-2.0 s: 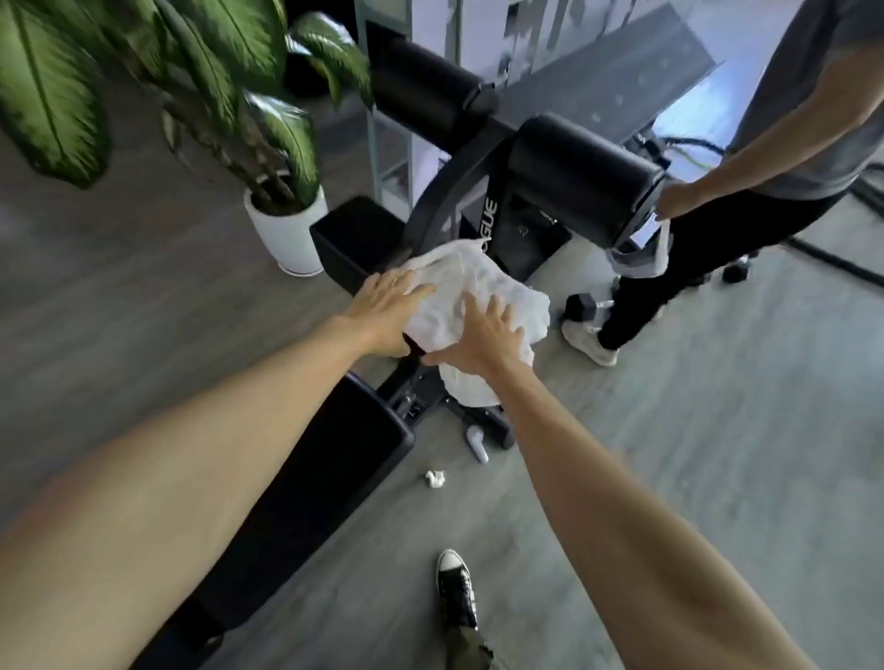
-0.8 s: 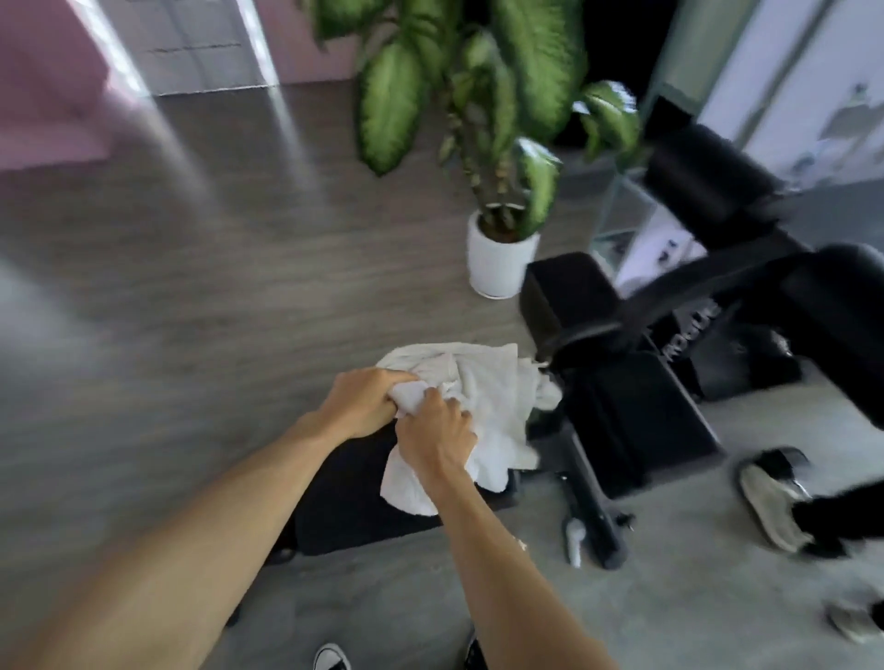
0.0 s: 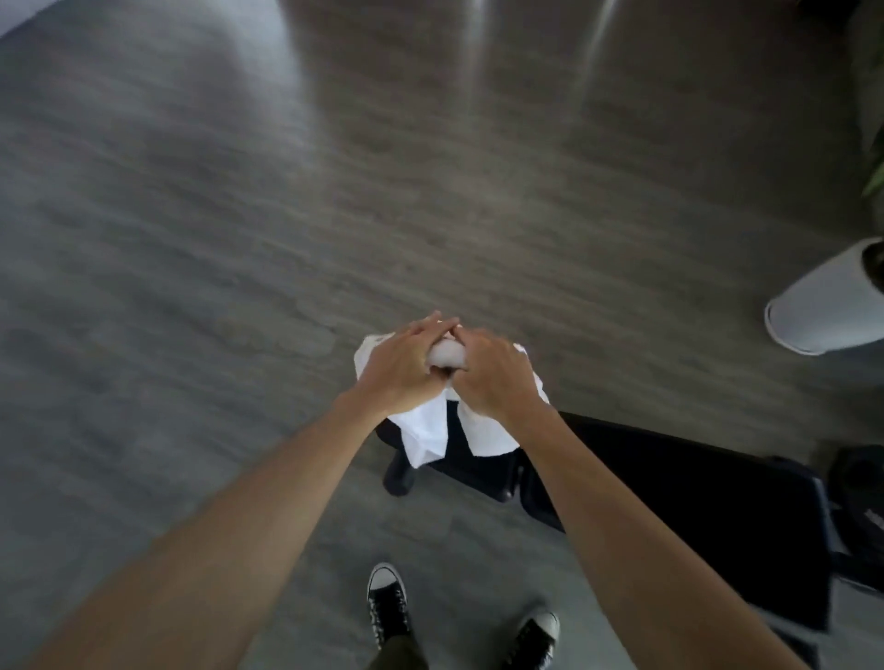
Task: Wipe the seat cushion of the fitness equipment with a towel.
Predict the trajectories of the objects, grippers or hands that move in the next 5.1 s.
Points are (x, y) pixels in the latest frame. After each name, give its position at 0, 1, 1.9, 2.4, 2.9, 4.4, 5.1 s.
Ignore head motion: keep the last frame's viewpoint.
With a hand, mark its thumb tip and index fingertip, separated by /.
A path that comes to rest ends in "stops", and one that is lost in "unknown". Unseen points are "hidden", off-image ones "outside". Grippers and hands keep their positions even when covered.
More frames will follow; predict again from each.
white towel: (449, 387) (419, 426) (475, 444) (525, 433) (564, 485) (690, 467) (736, 505)
left hand: (449, 372)/(457, 319) (414, 473)/(402, 426) (470, 494)/(476, 445) (542, 449)/(541, 415) (577, 541)/(573, 494) (715, 503)/(707, 462) (744, 562)/(748, 518)
right hand: (459, 373)/(450, 351) (418, 473)/(415, 433) (483, 498)/(485, 453) (561, 449)/(548, 416) (588, 541)/(580, 500) (717, 503)/(713, 472) (752, 566)/(773, 525)

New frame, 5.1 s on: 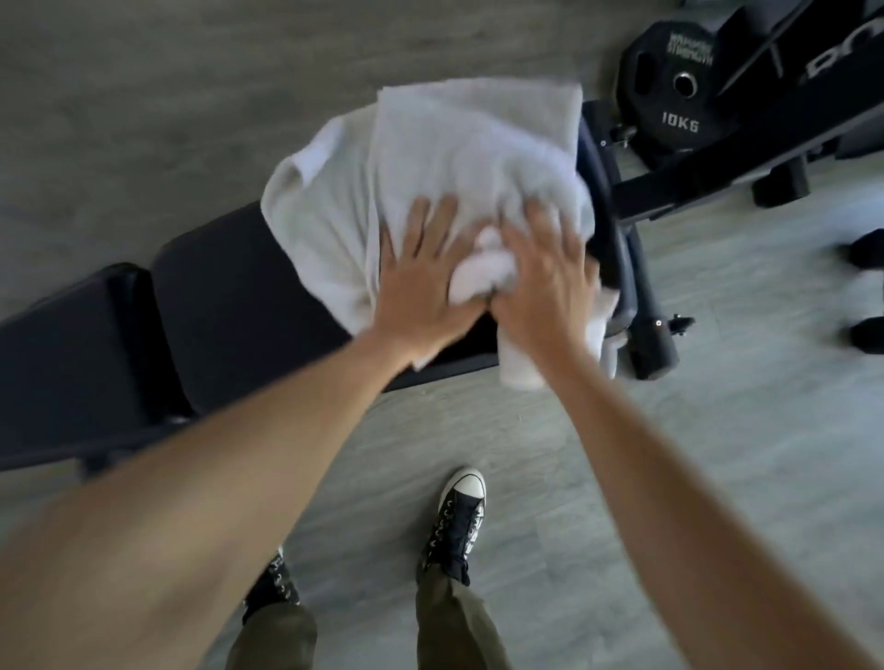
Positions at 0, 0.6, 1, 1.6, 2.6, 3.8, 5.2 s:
white towel: (449, 214) (511, 180) (290, 287) (387, 187) (226, 282) (379, 240) (463, 248)
left hand: (492, 294)/(479, 222) (567, 237)/(562, 169) (340, 374)/(315, 310) (447, 210)/(409, 140) (237, 308)/(205, 251) (454, 305)/(424, 226) (377, 344)/(400, 315)
right hand: (506, 291)/(506, 209) (581, 243)/(588, 159) (330, 382)/(333, 310) (448, 207)/(425, 145) (231, 316)/(222, 251) (465, 295)/(444, 238) (542, 373)/(522, 331)

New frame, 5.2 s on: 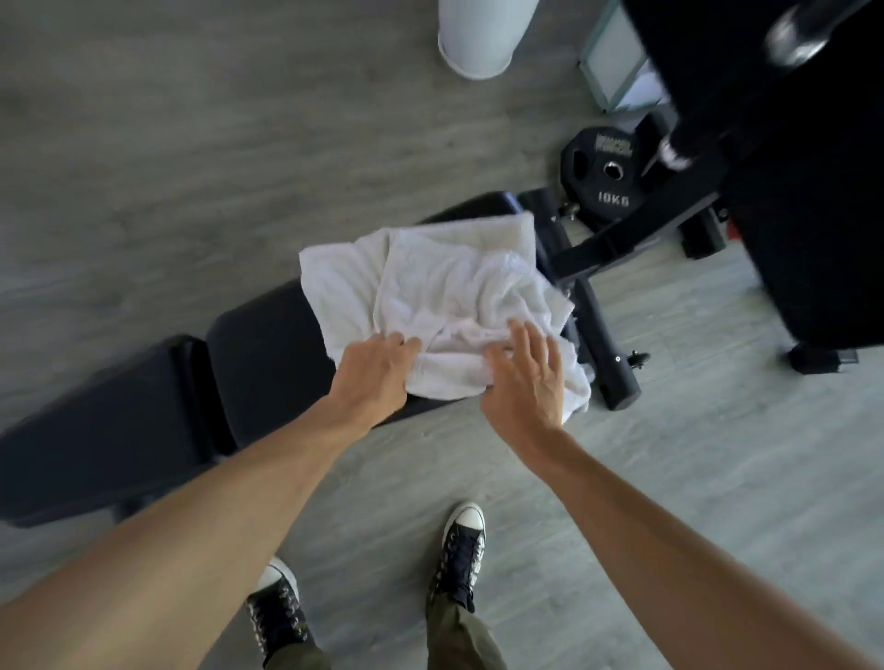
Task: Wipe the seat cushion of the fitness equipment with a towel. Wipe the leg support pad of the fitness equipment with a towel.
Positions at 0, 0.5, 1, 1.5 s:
white towel: (445, 307) (507, 422) hidden hidden
left hand: (388, 378)/(404, 356) (510, 346)/(486, 299) unknown
right hand: (507, 390)/(491, 362) (708, 359)/(668, 338) unknown

